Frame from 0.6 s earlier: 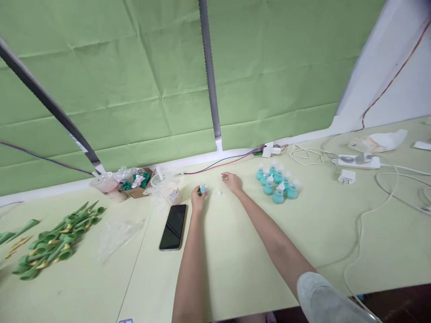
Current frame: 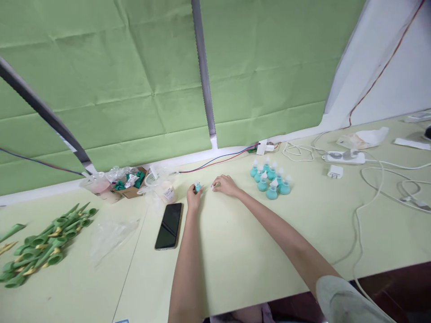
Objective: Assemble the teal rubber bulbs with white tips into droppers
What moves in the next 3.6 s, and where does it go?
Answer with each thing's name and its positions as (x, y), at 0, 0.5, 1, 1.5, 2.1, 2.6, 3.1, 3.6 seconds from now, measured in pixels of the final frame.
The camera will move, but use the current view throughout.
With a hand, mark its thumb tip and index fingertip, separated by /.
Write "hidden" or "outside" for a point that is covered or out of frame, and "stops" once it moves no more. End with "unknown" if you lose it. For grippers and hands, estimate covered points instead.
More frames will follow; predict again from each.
teal rubber bulb: (198, 188) (197, 187) (198, 187) (198, 188) (210, 193) (213, 188) (200, 175) (203, 176)
small white dropper tip: (213, 188) (212, 178) stops
translucent dropper cap: hidden hidden hidden hidden (217, 187) (222, 182) (224, 180) hidden
left hand: (202, 187)/(200, 184) (202, 188)/(199, 184) (202, 187)/(200, 184) (203, 189)/(200, 184) (215, 193)/(214, 189) (214, 189)/(212, 191) (203, 176)/(201, 172) (206, 179)/(198, 173)
right hand: (213, 188)/(213, 186) (212, 178)/(211, 174) (218, 191)/(218, 189) (215, 177)/(214, 176) (215, 190)/(212, 187) (223, 182)/(221, 181) (225, 182)/(219, 177) (228, 182)/(220, 177)

